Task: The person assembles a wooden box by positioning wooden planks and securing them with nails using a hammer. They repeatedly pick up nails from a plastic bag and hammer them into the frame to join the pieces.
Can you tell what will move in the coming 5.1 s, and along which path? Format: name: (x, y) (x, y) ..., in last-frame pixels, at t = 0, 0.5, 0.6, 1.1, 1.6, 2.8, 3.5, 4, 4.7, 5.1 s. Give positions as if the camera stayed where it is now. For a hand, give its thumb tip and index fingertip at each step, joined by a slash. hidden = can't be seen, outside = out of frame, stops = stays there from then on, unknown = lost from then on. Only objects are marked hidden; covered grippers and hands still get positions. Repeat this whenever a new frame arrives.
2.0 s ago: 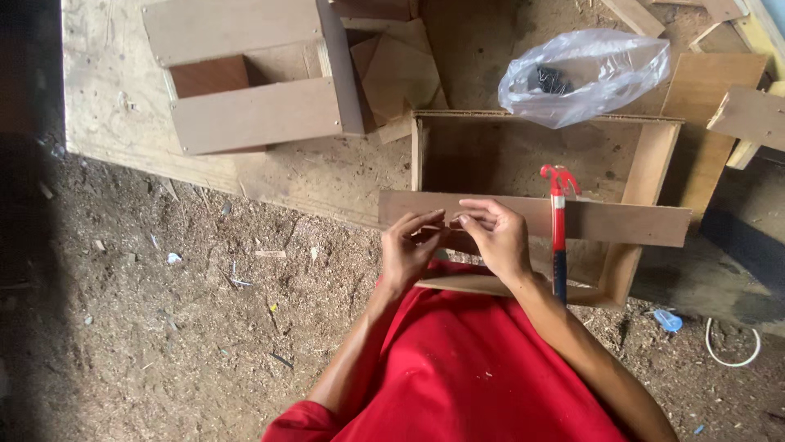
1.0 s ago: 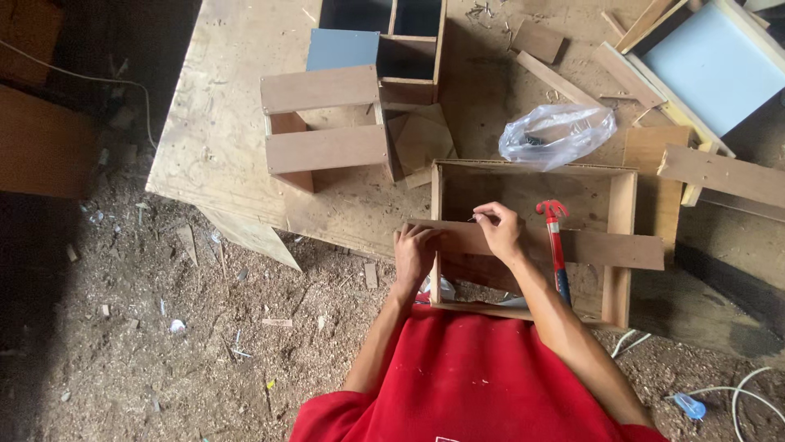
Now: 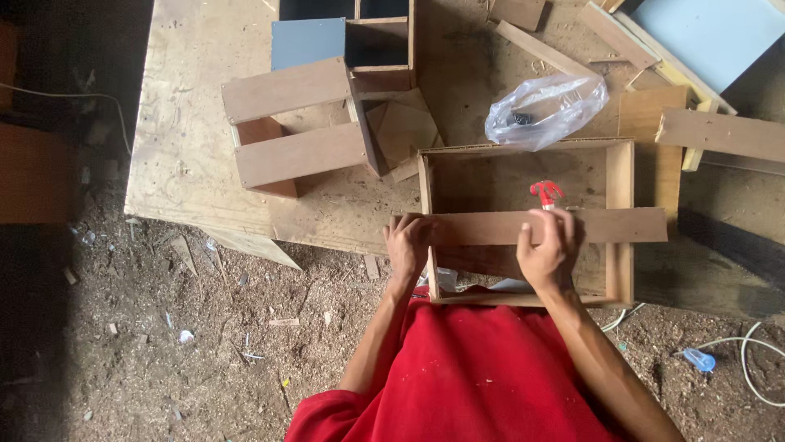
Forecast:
red claw hammer: (549, 219) (544, 227) (523, 242) (476, 253) (475, 252) (480, 251) (472, 248) (484, 245) (477, 245) (486, 236)
left hand: (435, 225)/(433, 220) (435, 225)/(433, 218) (435, 226)/(435, 219) (432, 231)/(433, 219) (435, 232)/(434, 218) (425, 227)/(421, 205) (417, 213)/(418, 224) stops
right hand: (527, 227)/(535, 216) (540, 236)/(551, 238) (516, 251)/(529, 258) (474, 261)/(486, 261) (473, 260)/(484, 265) (475, 258)/(486, 272) (473, 255)/(481, 256) (482, 252)/(489, 245) (474, 251)/(483, 248) (478, 237)/(483, 231)

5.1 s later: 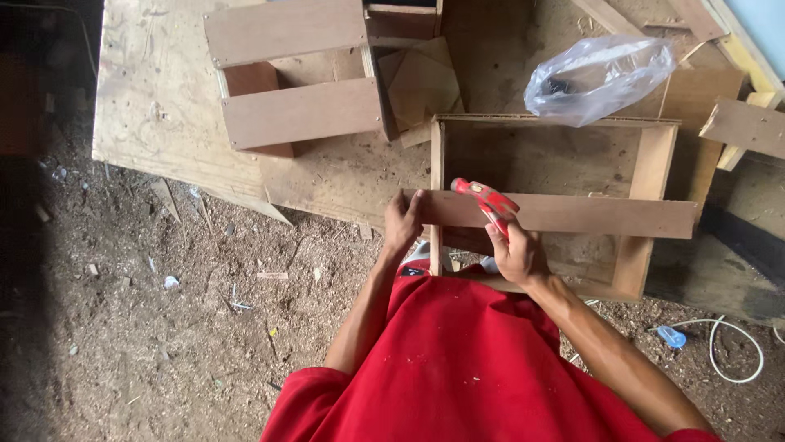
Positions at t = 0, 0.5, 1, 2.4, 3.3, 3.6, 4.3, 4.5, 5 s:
red claw hammer: (497, 217) (477, 224) (467, 223) (545, 255) (544, 258) (539, 246) (519, 230) (510, 231) (493, 232)
left hand: (421, 190)/(420, 198) (415, 193)/(415, 202) (420, 193)/(417, 206) (491, 195)/(486, 156) (488, 163)/(488, 162) (494, 153)/(495, 144) (446, 213)/(446, 205) (445, 214)/(442, 201) (443, 216)/(439, 203)
right hand: (491, 223)/(496, 216) (475, 227)/(489, 231) (474, 232)/(484, 230) (541, 264)/(546, 267) (540, 265)/(544, 269) (536, 255)/(542, 258) (517, 240)/(529, 247) (508, 238)/(519, 243) (494, 239)/(504, 240)

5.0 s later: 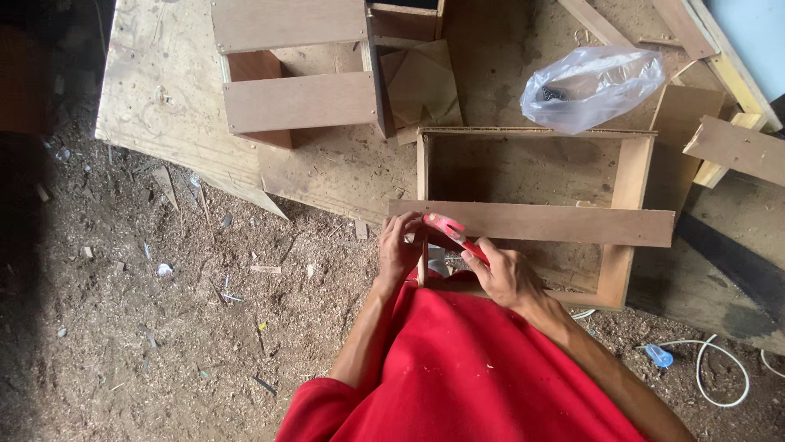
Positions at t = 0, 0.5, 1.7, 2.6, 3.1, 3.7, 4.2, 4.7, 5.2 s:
red claw hammer: (469, 246) (471, 245) (478, 245) (462, 252) (462, 237) (462, 235) (453, 239) (457, 241) (459, 247)
left hand: (422, 227)/(419, 214) (424, 228)/(418, 212) (405, 208)/(383, 197) (415, 211)/(411, 203) (412, 210)/(408, 200) stops

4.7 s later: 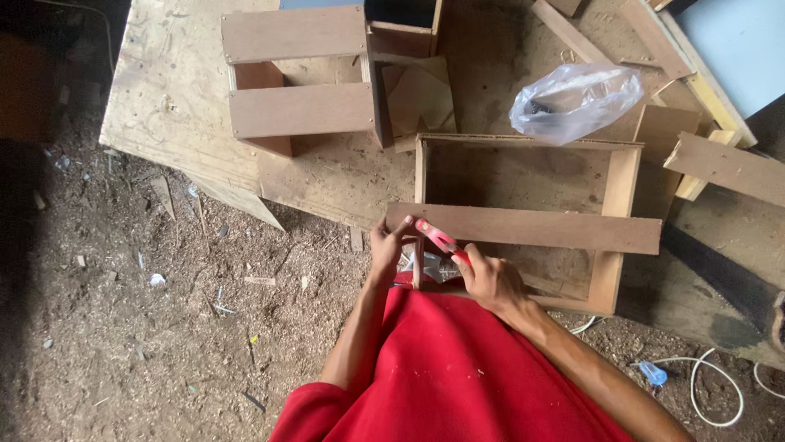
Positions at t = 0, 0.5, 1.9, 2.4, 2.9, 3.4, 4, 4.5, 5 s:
red claw hammer: (455, 249) (457, 254) (459, 237) (543, 187) (516, 174) (500, 167) stops
long brown plank: (524, 227) (524, 225) (525, 220) (524, 224) (524, 225) (506, 230) (517, 229) (602, 227) (591, 203)
rectangular wooden box frame: (521, 221) (521, 221) (521, 221) (521, 221) (521, 221) (512, 226) (536, 224) (662, 257) (616, 210)
left hand: (412, 219)/(411, 213) (411, 216)/(410, 211) (409, 205)/(409, 202) (423, 215)/(421, 213) (425, 217)/(425, 215) (407, 218)/(405, 211) (394, 201)/(381, 154) (382, 177)/(400, 153) (398, 168)/(403, 150)
right hand: (461, 259)/(470, 260) (464, 260)/(468, 256) (461, 243)/(470, 228) (536, 199)/(545, 207) (529, 183)/(524, 170) (614, 208)/(637, 203) (633, 231)/(638, 231) outside (763, 250)/(756, 230)

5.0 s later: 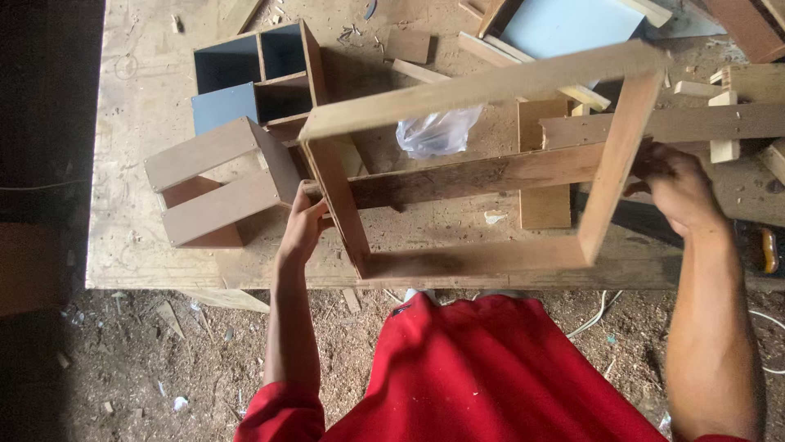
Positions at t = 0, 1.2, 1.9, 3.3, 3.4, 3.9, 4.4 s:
long brown plank: (485, 176) (478, 215) (465, 201) (457, 214) stops
rectangular wooden box frame: (481, 169) (473, 166) (464, 203) (464, 220) stops
left hand: (326, 199)/(328, 185) (289, 218)/(309, 203) (341, 197)/(334, 206) (362, 213)/(345, 215) (364, 213)/(346, 216) (366, 213)/(347, 217) (360, 211)/(338, 212)
right hand: (635, 166)/(625, 153) (648, 190)/(634, 167) (555, 201)/(576, 184) (467, 244)/(480, 210) (462, 247)/(473, 214) (460, 249)/(469, 220) (467, 225)/(476, 228)

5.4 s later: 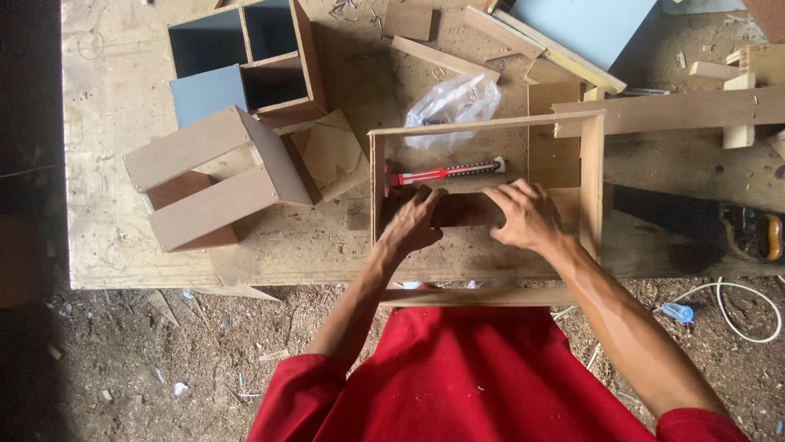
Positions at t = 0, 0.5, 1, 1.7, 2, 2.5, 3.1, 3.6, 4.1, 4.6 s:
red claw hammer: (432, 174) (432, 174) (432, 174) (432, 174) (432, 174) (432, 174) (432, 174) (432, 174) (437, 181) (442, 195)
rectangular wooden box frame: (486, 211) (468, 227) (466, 224) (462, 226) (463, 220) (463, 220) (463, 220) (468, 219) (473, 222) (467, 208)
left hand: (438, 231)/(442, 189) (399, 220)/(434, 210) (404, 220)/(427, 195) (394, 217)/(430, 206) (415, 236)/(427, 198) (457, 247)/(453, 243) (455, 250)/(451, 234) (485, 303)/(477, 273) (486, 312)/(477, 288) (472, 302)/(471, 285)
right hand: (495, 229)/(488, 188) (486, 242)/(473, 205) (478, 242)/(467, 203) (478, 240)/(468, 202) (497, 233)/(500, 218) (494, 254)/(498, 260) (495, 268)/(495, 266) (482, 208)/(481, 191) (458, 185)/(452, 167) (454, 207)/(467, 201)

